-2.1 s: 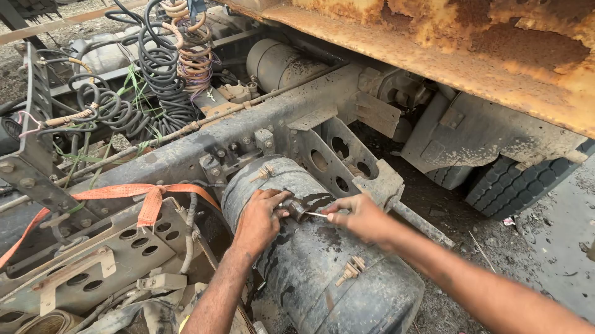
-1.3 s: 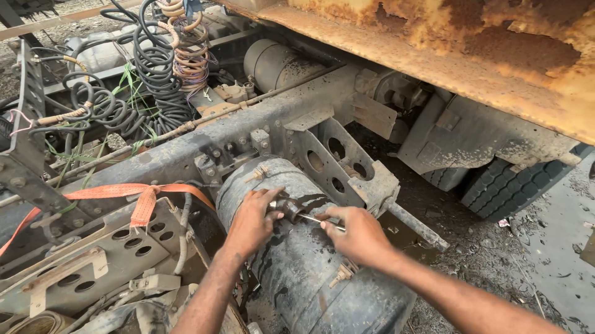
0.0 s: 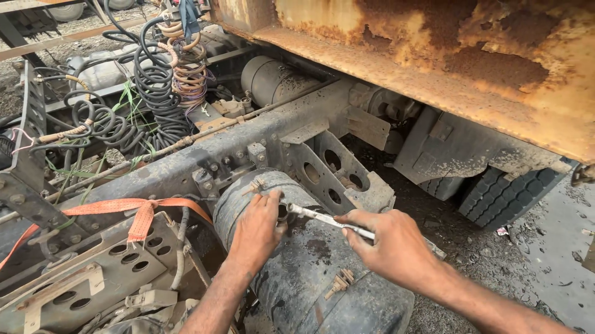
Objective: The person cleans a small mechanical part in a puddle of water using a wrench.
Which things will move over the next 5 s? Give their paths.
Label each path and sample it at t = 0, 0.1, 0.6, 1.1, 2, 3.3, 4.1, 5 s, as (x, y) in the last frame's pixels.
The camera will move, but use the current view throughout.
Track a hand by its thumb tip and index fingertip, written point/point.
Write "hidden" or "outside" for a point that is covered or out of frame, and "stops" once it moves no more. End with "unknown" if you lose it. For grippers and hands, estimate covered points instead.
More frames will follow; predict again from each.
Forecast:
silver ring wrench: (331, 221) (329, 225) (338, 231) (328, 228) (325, 224) (335, 233) (331, 234) (324, 231)
short black hose with metal clamp: (281, 211) (285, 215) (297, 220) (299, 222) (299, 221) (298, 223) (297, 224) (292, 223)
left hand: (283, 225)/(281, 198) (288, 227)/(286, 204) (293, 227)/(302, 203) (297, 228)/(303, 207) (296, 231)/(304, 210) (297, 235)/(304, 213) (295, 234)/(305, 212) (292, 233)/(300, 211)
right hand: (349, 234)/(340, 220) (345, 236)/(336, 222) (338, 236)/(332, 228) (322, 230)/(318, 223) (322, 225)/(318, 221) (348, 240)/(344, 238) (340, 238)/(335, 239) (328, 234)/(324, 234)

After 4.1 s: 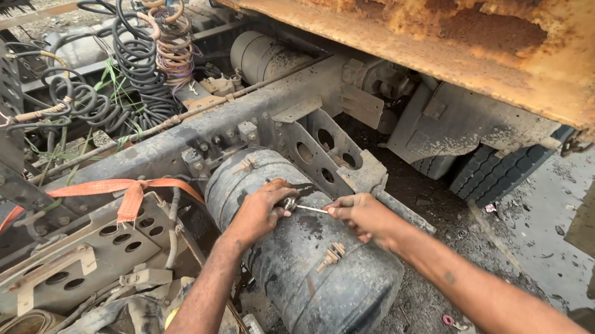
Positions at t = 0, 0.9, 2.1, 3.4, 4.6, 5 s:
silver ring wrench: (323, 212) (315, 210) (339, 203) (330, 206) stops
short black hose with metal clamp: (288, 203) (283, 202) (267, 187) (274, 183) (262, 192) (251, 206)
left hand: (287, 214)/(296, 191) (284, 212)/(291, 190) (271, 201)/(271, 180) (269, 194)/(276, 172) (263, 199)/(255, 176) (235, 210)/(239, 196)
right hand: (331, 215)/(327, 217) (319, 212)/(315, 212) (356, 211)/(354, 220) (345, 224)/(340, 229) stops

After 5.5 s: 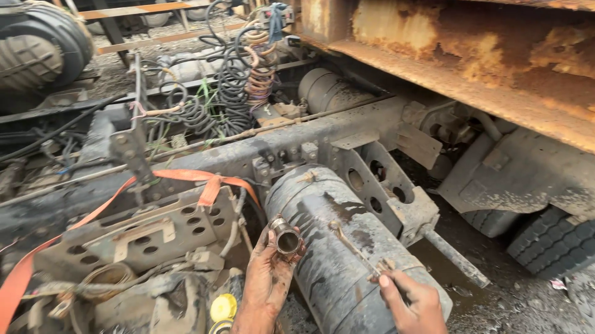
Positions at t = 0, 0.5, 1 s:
silver ring wrench: (359, 253) (273, 302) outside
short black hose with metal clamp: (285, 237) (212, 285) outside
left hand: (269, 234)/(280, 223) (193, 282)/(193, 265) outside
right hand: (382, 276)/(378, 280) (298, 309)/(294, 304) outside

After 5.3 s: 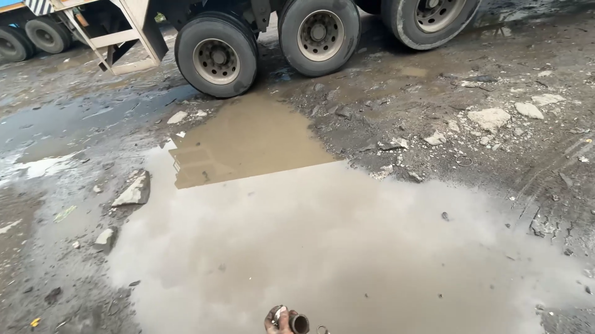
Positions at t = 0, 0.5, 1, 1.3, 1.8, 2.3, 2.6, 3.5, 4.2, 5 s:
silver ring wrench: hidden (336, 308) (338, 318) (343, 319) (341, 309) (342, 311) (345, 304) (339, 306) (313, 299) (301, 307)
short black hose with metal clamp: hidden (281, 309) (254, 310) (270, 306) (294, 286) (265, 295) (250, 309) (287, 291) (295, 307) (304, 314)

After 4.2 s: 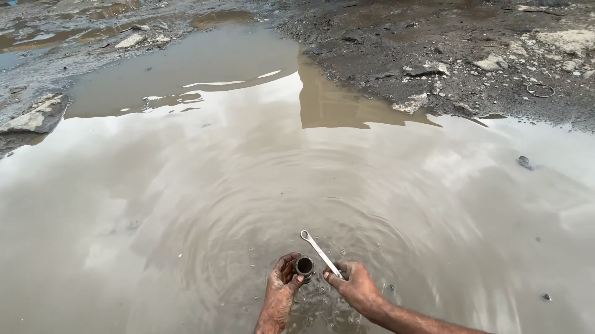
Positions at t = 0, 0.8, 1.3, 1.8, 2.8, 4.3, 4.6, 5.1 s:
silver ring wrench: (324, 257) (310, 265) (309, 273) (304, 273) (307, 296) (320, 279) (336, 266) (335, 264)
short black hose with metal clamp: (302, 266) (314, 273) (309, 278) (301, 277) (304, 286) (311, 277) (300, 280) (308, 280)
left hand: (306, 275)/(299, 257) (310, 268)/(316, 267) (303, 267)/(305, 276) (298, 276)/(295, 271) (297, 273)/(299, 284) (304, 269)/(303, 264) (288, 271)/(294, 265) (297, 267)/(303, 259)
right hand: (326, 276)/(328, 277) (322, 299)/(322, 291) (319, 300)/(315, 293) (307, 293)/(311, 294) (324, 308)/(307, 295) (327, 302)/(319, 290) (341, 289)/(328, 289) (328, 286)/(325, 280)

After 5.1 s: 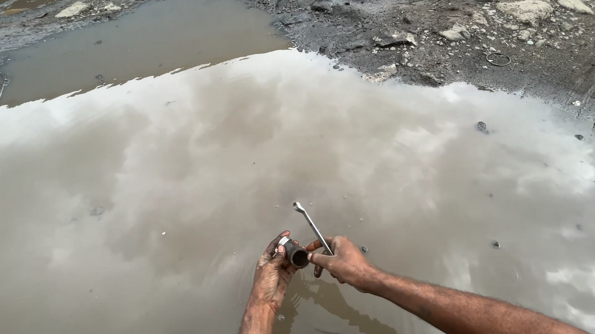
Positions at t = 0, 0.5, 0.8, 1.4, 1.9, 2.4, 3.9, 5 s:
silver ring wrench: (320, 236) (312, 241) (316, 242) (342, 240) (345, 239) (346, 241) (343, 229) (345, 217)
short black hose with metal clamp: (295, 254) (304, 261) (308, 262) (325, 251) (328, 250) (331, 255) (333, 250) (332, 242)
left hand: (282, 244)/(287, 235) (298, 248)/(302, 240) (302, 248)/(306, 242) (176, 290)/(184, 286) (308, 241)/(312, 241) (219, 269)/(222, 275) (311, 275)/(324, 262) (326, 279)/(331, 251)
right hand: (315, 259)/(311, 253) (308, 279)/(306, 240) (308, 280)/(312, 249) (323, 253)/(337, 259) (328, 248)/(332, 261) (326, 255)/(337, 262) (338, 237)/(344, 248) (338, 230)/(340, 238)

